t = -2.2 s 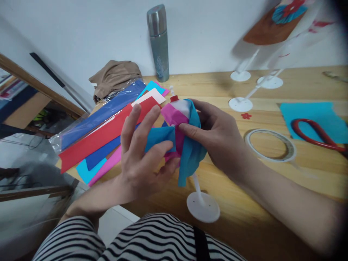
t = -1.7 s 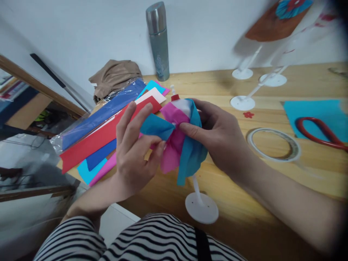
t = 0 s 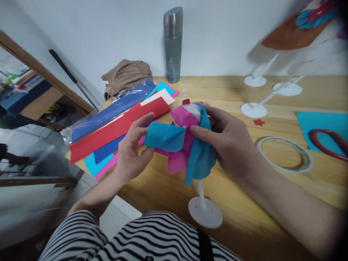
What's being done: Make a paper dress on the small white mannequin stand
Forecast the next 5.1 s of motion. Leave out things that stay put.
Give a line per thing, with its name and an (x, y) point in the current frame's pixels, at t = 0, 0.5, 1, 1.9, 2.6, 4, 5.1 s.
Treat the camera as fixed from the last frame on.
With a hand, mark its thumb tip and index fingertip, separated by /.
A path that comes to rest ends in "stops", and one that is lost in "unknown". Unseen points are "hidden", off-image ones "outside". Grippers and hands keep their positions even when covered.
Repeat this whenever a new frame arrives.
white mannequin stand with pink and turquoise paper dress: (192, 145) (195, 145) (195, 145) (223, 146) (187, 141) (194, 145) (200, 154)
left hand: (156, 145)/(158, 132) (179, 166)/(183, 155) (151, 140)/(164, 133) (190, 133)/(189, 137) (187, 146)/(179, 144) (200, 191)/(190, 141) (190, 173)/(188, 174)
right hand: (186, 126)/(190, 110) (186, 125)/(189, 110) (187, 126)/(190, 109) (238, 134)/(206, 115) unknown

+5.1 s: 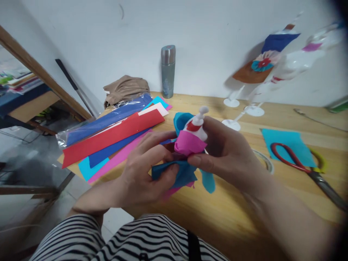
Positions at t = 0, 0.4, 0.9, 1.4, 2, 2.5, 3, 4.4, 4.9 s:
white mannequin stand with pink and turquoise paper dress: (185, 152) (194, 145) (187, 147) (165, 139) (171, 148) (169, 148) stops
left hand: (178, 167)/(176, 167) (174, 139)/(173, 136) (192, 147)/(185, 143) (166, 126)/(167, 126) (173, 136)/(179, 139) (170, 136)/(173, 141) stops

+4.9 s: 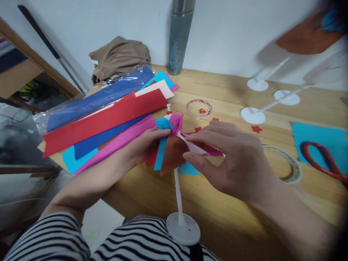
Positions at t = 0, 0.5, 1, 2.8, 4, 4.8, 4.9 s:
white mannequin stand with pink and turquoise paper dress: (173, 149) (172, 145) (185, 155) stops
left hand: (176, 131)/(178, 134) (172, 129)/(177, 133) (182, 139)/(176, 154) (186, 147)/(172, 156) (188, 150)/(172, 155) (183, 145)/(172, 152) (182, 145)/(173, 152)
right hand: (184, 149)/(190, 155) (197, 132)/(192, 133) (198, 151)/(194, 152) (201, 148)/(192, 156) (195, 173)/(185, 173) (202, 166)/(188, 167) unknown

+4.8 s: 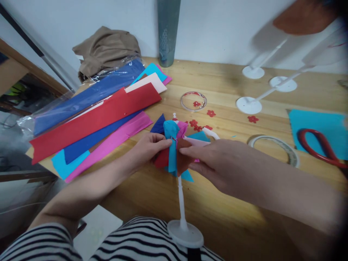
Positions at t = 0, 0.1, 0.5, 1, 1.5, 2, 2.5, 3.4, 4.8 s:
white mannequin stand with pink and turquoise paper dress: (177, 152) (177, 152) (177, 153) (177, 153) (178, 153) (178, 154) (179, 152) (180, 144) (180, 146)
left hand: (176, 142)/(165, 150) (175, 142)/(166, 149) (171, 144)/(169, 149) (172, 144)/(166, 150) (181, 148)/(165, 151) (179, 146)/(165, 151) (182, 142)/(165, 152) (192, 174)/(197, 150) (184, 154)/(191, 147)

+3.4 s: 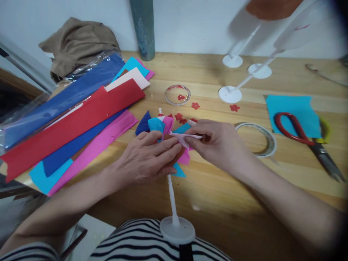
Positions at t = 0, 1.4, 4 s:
white mannequin stand with pink and turquoise paper dress: (166, 141) (165, 144) (161, 147)
left hand: (177, 171)/(182, 146) (169, 152)/(176, 144) (164, 162)/(172, 150)
right hand: (184, 136)/(183, 143) (178, 146)/(174, 152) unknown

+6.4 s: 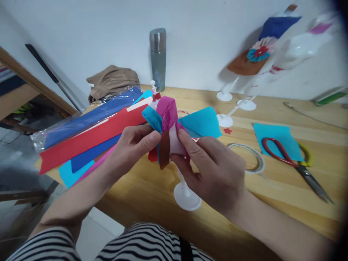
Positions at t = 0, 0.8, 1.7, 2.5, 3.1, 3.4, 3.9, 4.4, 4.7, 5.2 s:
white mannequin stand with pink and turquoise paper dress: (170, 141) (168, 152) (167, 157) (166, 156) (167, 155) (166, 156) (167, 159) (173, 160) (176, 158) (176, 157)
left hand: (168, 131)/(159, 154) (169, 141)/(164, 155) (171, 142)/(166, 152) (170, 143)/(166, 152) (169, 143)/(169, 153) (167, 142)/(167, 151) (164, 144)/(166, 149) (170, 146)/(174, 154) (167, 137)/(177, 151) (181, 142)/(179, 153)
right hand: (176, 148)/(171, 133) (174, 156)/(170, 147) (183, 157)/(174, 138) (180, 156)/(172, 156) (176, 160)/(169, 164) (175, 168)/(165, 173) (189, 147)/(181, 142) (171, 135)/(167, 138) (173, 137)/(169, 130) (169, 136)/(170, 126)

